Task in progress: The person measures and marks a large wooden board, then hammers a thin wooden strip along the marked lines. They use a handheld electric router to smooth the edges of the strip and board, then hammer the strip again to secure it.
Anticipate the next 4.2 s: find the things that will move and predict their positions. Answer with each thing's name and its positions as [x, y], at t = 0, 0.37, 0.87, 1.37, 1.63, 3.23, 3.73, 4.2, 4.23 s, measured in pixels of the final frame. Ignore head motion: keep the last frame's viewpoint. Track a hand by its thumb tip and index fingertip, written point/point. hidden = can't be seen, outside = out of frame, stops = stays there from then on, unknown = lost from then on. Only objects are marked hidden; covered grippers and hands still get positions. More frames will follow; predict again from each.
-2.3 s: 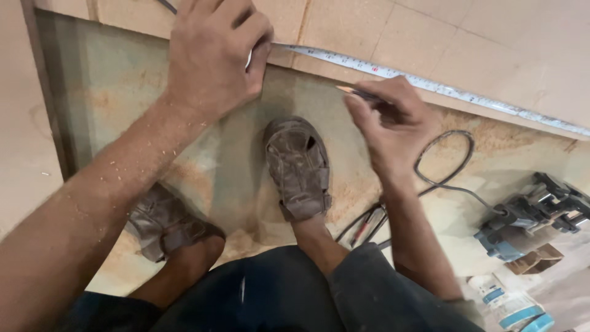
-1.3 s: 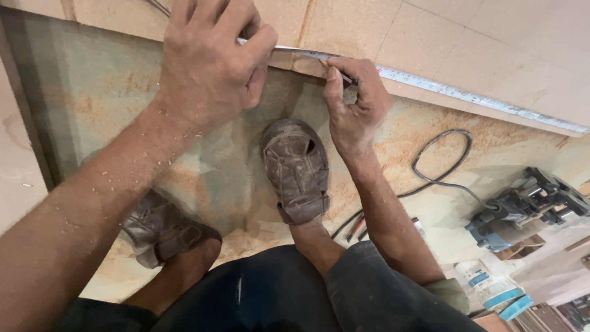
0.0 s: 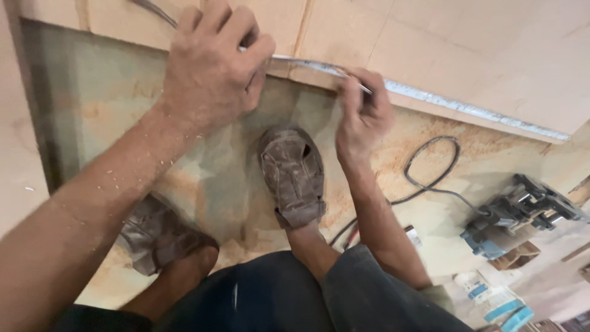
white and orange tape measure: [242, 50] [245, 40] outside outside outside hidden hidden outside outside
dark pencil: [358, 84] [446, 140] [443, 130] [443, 92] [443, 89] [453, 86] [453, 84] [449, 90] [449, 93]
left hand: [252, 62]/[251, 60] [269, 56]/[265, 43] outside outside outside unknown
right hand: [354, 82]/[354, 73] [447, 136]/[448, 127] [445, 119]/[448, 112] [441, 82]/[441, 74] [440, 81]/[441, 73] [453, 80]/[456, 72] [453, 77]/[457, 69] [450, 78]/[453, 71] [450, 81]/[453, 73]

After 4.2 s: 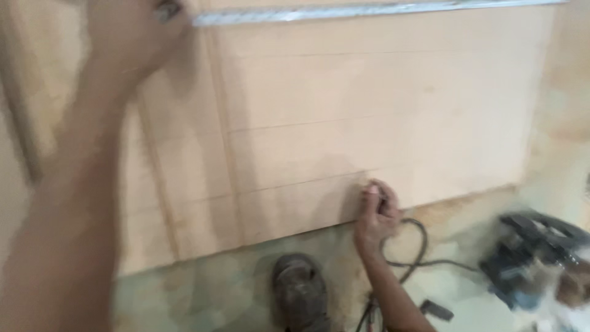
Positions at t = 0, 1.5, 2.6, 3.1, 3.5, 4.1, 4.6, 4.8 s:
white and orange tape measure: [167, 12] [212, 225] [294, 322] [363, 282] [208, 305] outside stops
dark pencil: [380, 197] [367, 245] hidden hidden hidden [317, 283] [311, 267] [291, 275]
long thin wooden strip: [9, 157] [9, 157] [9, 157] [9, 157] [9, 157] [9, 157] [40, 240] [130, 193]
left hand: [198, 24]/[189, 15] [232, 233]/[230, 223] [320, 318]/[316, 313] [375, 267]/[377, 267] [212, 287]/[215, 287] outside [111, 326]/outside [178, 252]/[70, 227]
right hand: [375, 189]/[377, 182] [366, 244]/[362, 235] outside unknown

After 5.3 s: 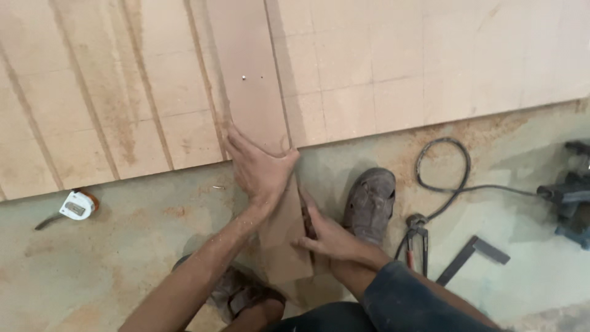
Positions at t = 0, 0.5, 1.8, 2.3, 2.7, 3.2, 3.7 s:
dark pencil: [307, 219] [318, 223] [301, 173] stops
long thin wooden strip: [253, 97] [266, 82] [266, 104] [266, 99] [272, 98] [268, 86] [267, 77]
left hand: [293, 148]/[229, 122] [307, 162]/[244, 138] [293, 178]/[243, 167] [296, 194]/[240, 166] [284, 4]/outside outside outside
right hand: [292, 242]/[300, 185] [305, 245]/[305, 193] [287, 180]/[292, 152] stops

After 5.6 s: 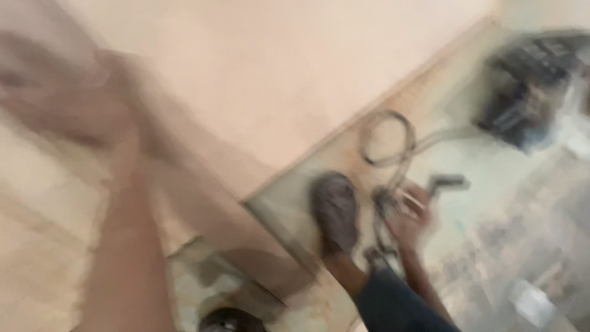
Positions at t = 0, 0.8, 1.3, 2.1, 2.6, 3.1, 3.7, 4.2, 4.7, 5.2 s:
long thin wooden strip: hidden [190, 188] [183, 176] [172, 160] [125, 116] [70, 70] [51, 47] [55, 40] [51, 31] [53, 28]
ball-peen hammer with wooden handle: [380, 260] [380, 260] [380, 260] [399, 231] outside outside outside outside outside outside
right hand: [398, 201]/[402, 190] [333, 231]/[338, 220] [313, 295]/[323, 283] [329, 215]/[331, 207] [236, 64]/[230, 60] [110, 1]/[117, 19] [106, 6]/outside outside outside outside

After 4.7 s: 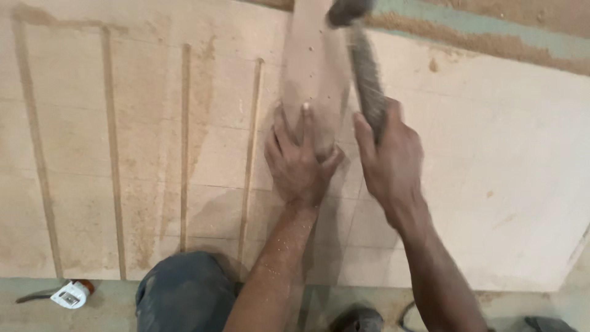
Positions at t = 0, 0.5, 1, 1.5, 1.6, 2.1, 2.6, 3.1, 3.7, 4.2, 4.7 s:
long thin wooden strip: [312, 120] [314, 119] [296, 215] [293, 283] [284, 264] [279, 261] [288, 263] [291, 260] [290, 260] [293, 268] [294, 259]
ball-peen hammer with wooden handle: [369, 92] [353, 100] [396, 251] [398, 295] [401, 298] [386, 299] [331, 294] [324, 274] [379, 305] [332, 294] [370, 311]
left hand: [339, 152]/[306, 106] [340, 149]/[305, 103] [332, 142]/[302, 106] [313, 242]/[256, 232] [309, 263]/[257, 255] [302, 272]/[260, 271] [311, 272]/[261, 272] [312, 276]/[263, 272] [311, 277]/[263, 271] [318, 282]/[266, 268] [312, 273]/[267, 270]
right hand: [356, 127]/[374, 120] [352, 116]/[376, 100] [388, 268]/[402, 268] [389, 319]/[409, 316] [391, 319]/[411, 315] [377, 326]/[388, 318] [329, 328]/[343, 307] [325, 314]/[340, 295] outside/[351, 331] [330, 313]/[322, 308] outside/[349, 321]

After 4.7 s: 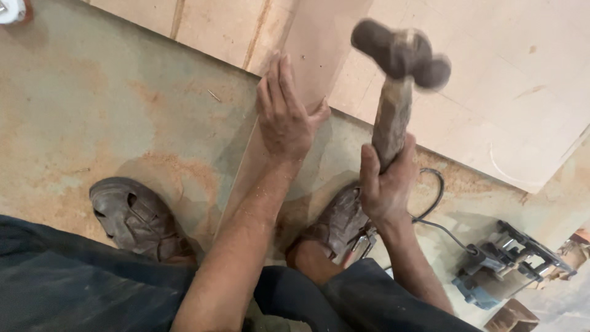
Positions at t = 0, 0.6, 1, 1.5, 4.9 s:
long thin wooden strip: [309, 74] [309, 62] [313, 56] [306, 50] [306, 50]
ball-peen hammer with wooden handle: [391, 129] [373, 100] [353, 126] [408, 290] [397, 315]
blue and black electric router: [505, 267] [505, 267] [505, 267] [505, 267] [417, 186]
left hand: [324, 100]/[284, 56] [328, 101]/[283, 57] [336, 101]/[287, 53] [336, 121]/[320, 77] [366, 152]/[354, 150]
right hand: [356, 134]/[372, 122] [355, 129]/[372, 123] [347, 143]/[365, 138] [390, 284]/[389, 291] [423, 195]/[430, 187]

